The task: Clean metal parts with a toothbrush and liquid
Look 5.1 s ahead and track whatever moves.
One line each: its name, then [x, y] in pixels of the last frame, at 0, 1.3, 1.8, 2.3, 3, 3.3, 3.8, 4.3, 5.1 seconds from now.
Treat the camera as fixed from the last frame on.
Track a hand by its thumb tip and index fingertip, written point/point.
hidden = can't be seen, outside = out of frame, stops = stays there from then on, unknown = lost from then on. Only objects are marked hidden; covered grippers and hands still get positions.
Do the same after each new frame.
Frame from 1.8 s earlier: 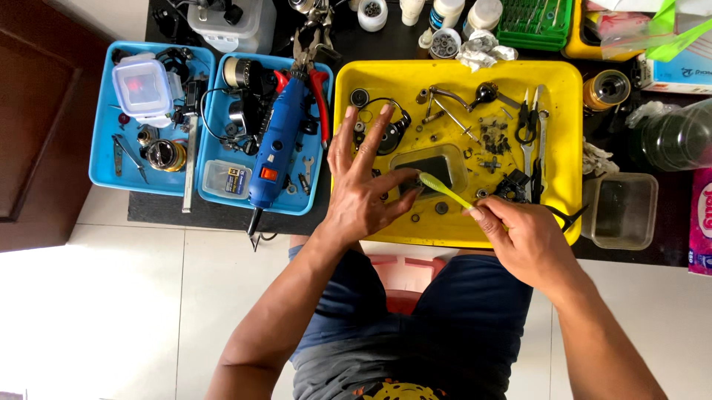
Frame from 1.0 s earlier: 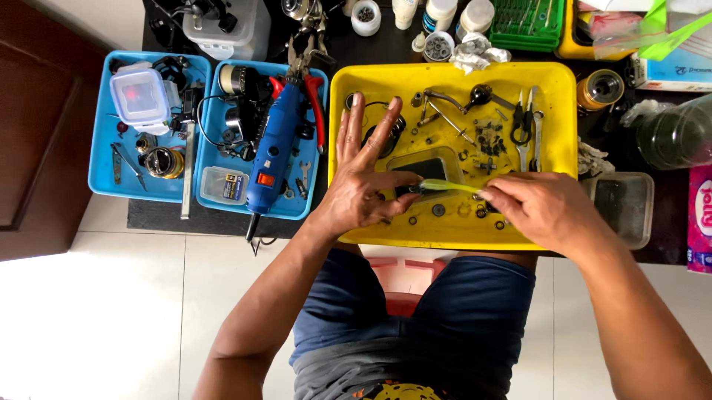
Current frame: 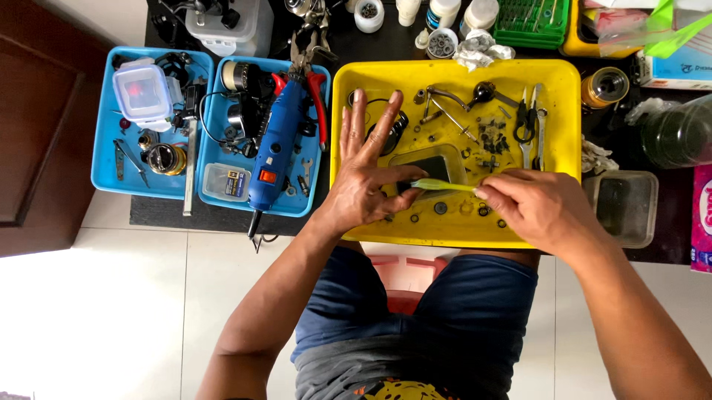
yellow-green toothbrush: [458, 188] [463, 194] [464, 194] [483, 183] [506, 184] [504, 185] [511, 176] [463, 140] [490, 148]
small round metal bearing: [415, 186] [414, 186] [418, 189] hidden hidden hidden hidden [437, 170] hidden
left hand: [422, 188]/[426, 176] [417, 180]/[426, 176] [413, 193]/[424, 182] [423, 172]/[407, 185] [417, 171]/[408, 182] [422, 165]/[411, 177] [426, 183]/[422, 175] [433, 179]/[428, 168] [421, 214]/[404, 155]
right hand: [484, 194]/[486, 185] [485, 201]/[484, 194] [483, 197]/[487, 193] [504, 191]/[510, 187] [527, 199]/[527, 189] [523, 200]/[521, 191] [522, 197]/[512, 192] [440, 175]/[445, 188] [471, 182]/[473, 172]

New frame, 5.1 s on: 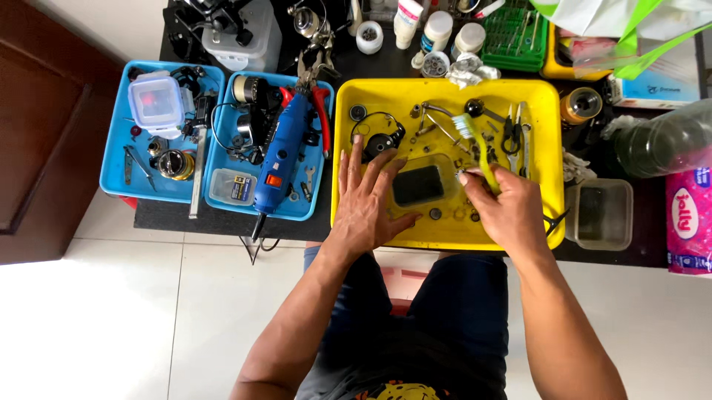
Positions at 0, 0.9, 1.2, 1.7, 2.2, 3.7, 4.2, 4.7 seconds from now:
yellow-green toothbrush: [483, 158] [480, 125] [491, 166] [503, 154] [498, 146] [503, 162] [492, 166] [487, 168]
small clear plastic tub of dark liquid: [421, 182] [422, 187] [425, 190] [452, 199] [465, 214] [431, 192] stops
tiny thin metal ring: hidden hidden hidden hidden [467, 239] [458, 181] [448, 187] hidden
left hand: [421, 218]/[405, 163] [410, 215]/[410, 173] [419, 224]/[398, 168] [468, 244]/[422, 194] [460, 253]/[429, 215] [429, 222]/[390, 170] [441, 196]/[432, 191] [454, 185]/[440, 188]
right hand: [466, 189]/[468, 180] [464, 149]/[472, 165] [471, 195]/[468, 182] [484, 176]/[478, 178] [475, 170]/[466, 178] [477, 200]/[459, 178] [466, 201]/[455, 189] [457, 198]/[453, 200]

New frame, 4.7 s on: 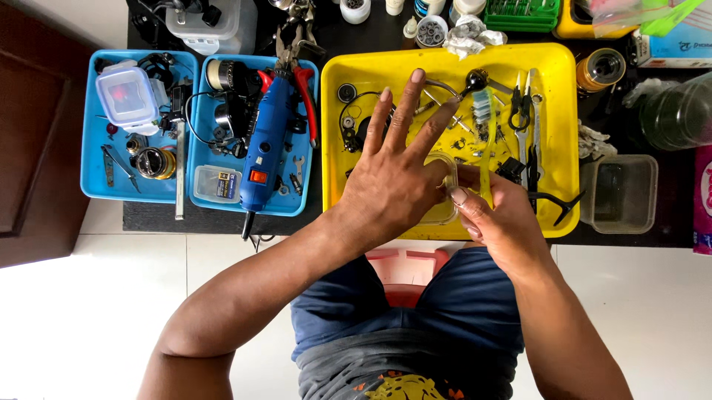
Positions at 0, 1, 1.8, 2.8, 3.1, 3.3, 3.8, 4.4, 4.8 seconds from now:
yellow-green toothbrush: [487, 153] [481, 156] [481, 153] [474, 138] [468, 147] [469, 160] [434, 145] [428, 147] [428, 147]
small clear plastic tub of dark liquid: [423, 190] [417, 189] [416, 186] [418, 156] stops
tiny thin metal ring: hidden hidden hidden [387, 162] [388, 162] [387, 165] [386, 170] [412, 182] [433, 184]
left hand: [450, 176]/[434, 180] [438, 177]/[425, 187] [427, 175]/[414, 177] [391, 166]/[378, 150] [391, 167]/[380, 149] [387, 171]/[379, 158] [386, 172]/[377, 162] [403, 184]/[382, 157] [427, 190]/[401, 154]
right hand: [453, 190]/[450, 190] [448, 190]/[446, 195] [450, 185]/[436, 174] [454, 164]/[456, 174] [452, 167]/[462, 166] [471, 185]/[477, 175] [435, 173]/[443, 159] [424, 192]/[422, 176] [440, 193]/[441, 185]

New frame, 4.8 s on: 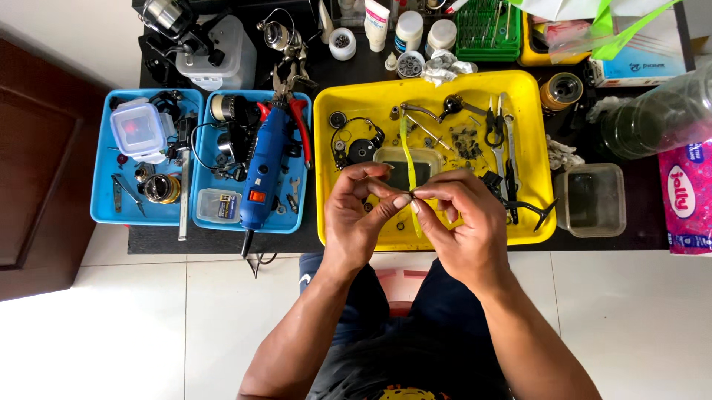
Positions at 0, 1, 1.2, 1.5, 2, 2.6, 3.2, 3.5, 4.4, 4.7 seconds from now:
tiny thin metal ring: [411, 194] [403, 201] [401, 218] [395, 224] [391, 219] [390, 221] [394, 217] stops
left hand: [407, 200]/[382, 170] [397, 203]/[399, 197] [395, 216]/[397, 209] [390, 225]/[394, 217] [389, 221]/[394, 216] [388, 220]/[395, 214] [391, 218]/[393, 208] [390, 215]/[387, 209] [388, 222]/[397, 218] [393, 219]/[396, 211]
right hand: [417, 201]/[416, 194] [407, 206]/[411, 197] [406, 222]/[402, 200] [399, 224]/[391, 211] [394, 219]/[392, 209] [398, 219]/[395, 211] [399, 213]/[394, 203] [395, 206]/[394, 200] [399, 222]/[396, 209] [395, 213]/[394, 200]

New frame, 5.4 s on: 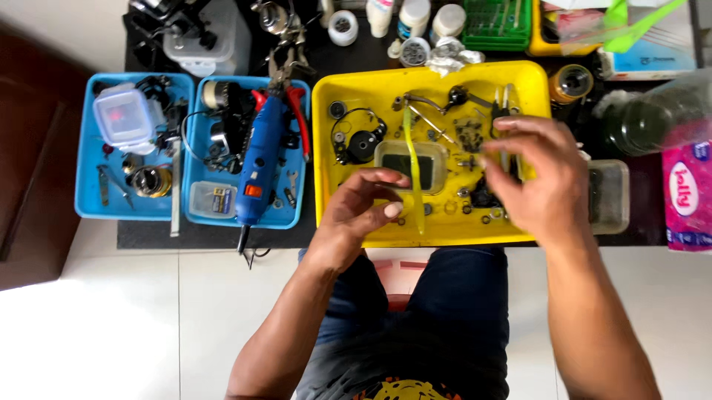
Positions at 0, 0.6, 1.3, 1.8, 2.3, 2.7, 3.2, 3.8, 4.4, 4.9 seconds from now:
dark metal gear with shaft: [467, 162] [467, 162] [467, 162] [472, 160] [444, 187] [427, 189] [421, 208] [424, 232] [413, 209] [412, 209]
left hand: [397, 207]/[396, 182] [391, 212]/[385, 193] [390, 209]/[388, 190] [414, 201]/[410, 180] [445, 208]/[457, 184] [428, 207]/[441, 185] [415, 214]/[432, 210] [421, 247]/[432, 238] [406, 219]/[432, 210] [406, 217]/[425, 213]
right hand: [483, 156]/[487, 147] [481, 169]/[490, 160] [472, 169]/[482, 163] [478, 170]/[490, 164] [463, 197]/[465, 186] [445, 195]/[447, 184] [430, 215]/[431, 200] [431, 251]/[451, 216] [429, 207]/[448, 178] [428, 215]/[430, 202]

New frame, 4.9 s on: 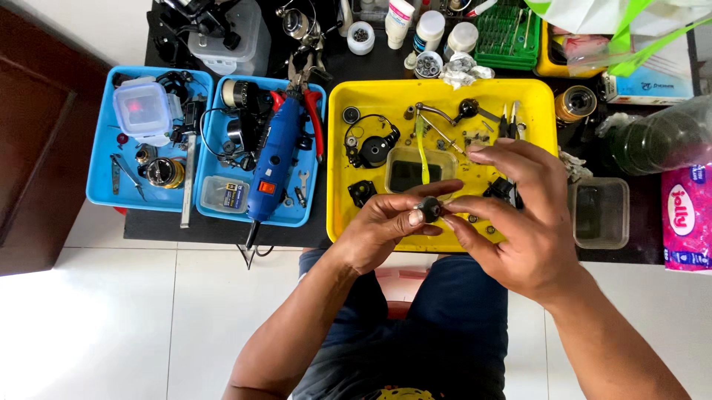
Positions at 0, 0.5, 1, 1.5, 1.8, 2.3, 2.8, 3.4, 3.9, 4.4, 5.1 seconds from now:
dark metal gear with shaft: [429, 209] [427, 211] [422, 212] [443, 215] [496, 173] [474, 171] stops
black fishing reel body: [500, 193] [500, 193] [500, 193] [500, 193] [500, 193] [500, 193] [500, 193] [500, 199] [471, 168] [388, 160] [367, 171]
left hand: [424, 215]/[442, 213] [429, 227]/[441, 205] [422, 227]/[427, 208] [447, 227]/[453, 223] [421, 204]/[428, 189] [368, 205]/[371, 195] [360, 197]/[360, 200] [364, 202]/[365, 196] [418, 244]/[401, 210] [366, 213]/[363, 201] [327, 182]/[343, 172]
right hand: [447, 214]/[450, 202] [442, 212]/[442, 205] [432, 215]/[435, 209] [444, 222]/[454, 204] [492, 182]/[511, 166] [474, 184]/[491, 171] [540, 183]/[549, 177] [519, 223]/[524, 208] [442, 203]/[452, 201] [368, 186]/[375, 191] [418, 214]/[440, 199]

